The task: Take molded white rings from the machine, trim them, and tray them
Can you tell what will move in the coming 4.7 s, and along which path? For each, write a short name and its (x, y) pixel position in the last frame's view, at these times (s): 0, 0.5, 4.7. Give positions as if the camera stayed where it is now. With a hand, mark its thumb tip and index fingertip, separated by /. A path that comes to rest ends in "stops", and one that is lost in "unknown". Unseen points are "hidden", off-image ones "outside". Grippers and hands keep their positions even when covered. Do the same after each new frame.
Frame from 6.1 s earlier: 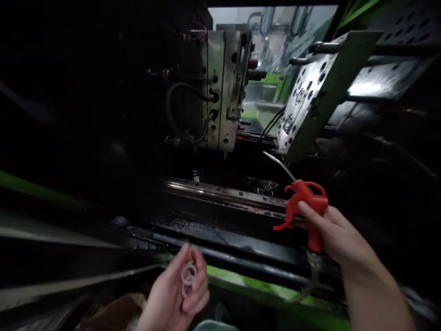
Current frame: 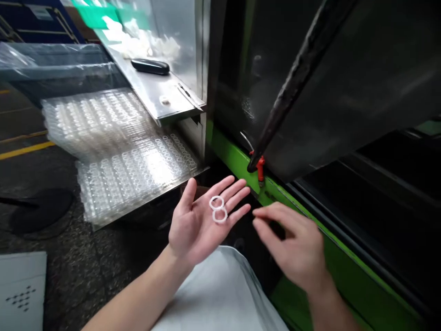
thin white ring: (216, 202) (245, 206) hidden
thin white ring: (220, 215) (244, 219) hidden
left hand: (196, 177)/(234, 177) (228, 183)/(258, 187) unknown
right hand: (257, 211)/(254, 205) (246, 208)/(240, 204) outside

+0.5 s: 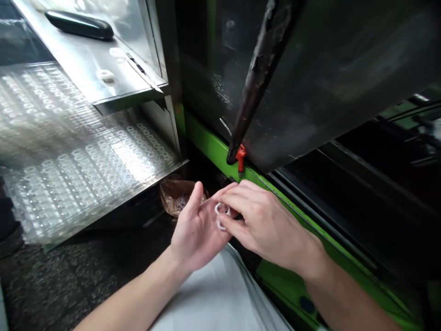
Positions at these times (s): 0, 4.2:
right hand: (223, 213)/(216, 208) outside

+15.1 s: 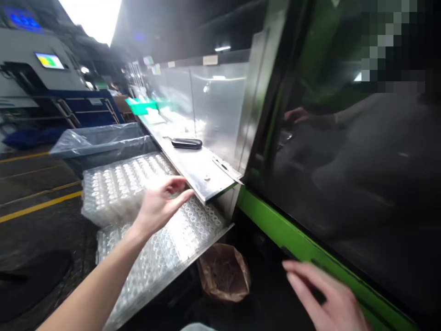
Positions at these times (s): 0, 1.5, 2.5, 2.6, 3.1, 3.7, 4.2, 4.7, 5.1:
thick white molded ring: (206, 178) (185, 213) (174, 220) (172, 222) (166, 228) (167, 232) (179, 237) (178, 238) (162, 218)
cream and black utility knife: (225, 168) (195, 218) (196, 244) (195, 238) (175, 217) (174, 225) (209, 243) (264, 302) (220, 199)
left hand: (195, 195)/(189, 186) (190, 224)/(195, 211) (176, 231)/(182, 214) (175, 232)/(181, 215) (170, 238)/(178, 222) (172, 246)/(177, 227) (182, 257)/(185, 233) (183, 257)/(182, 232) (166, 225)/(166, 217)

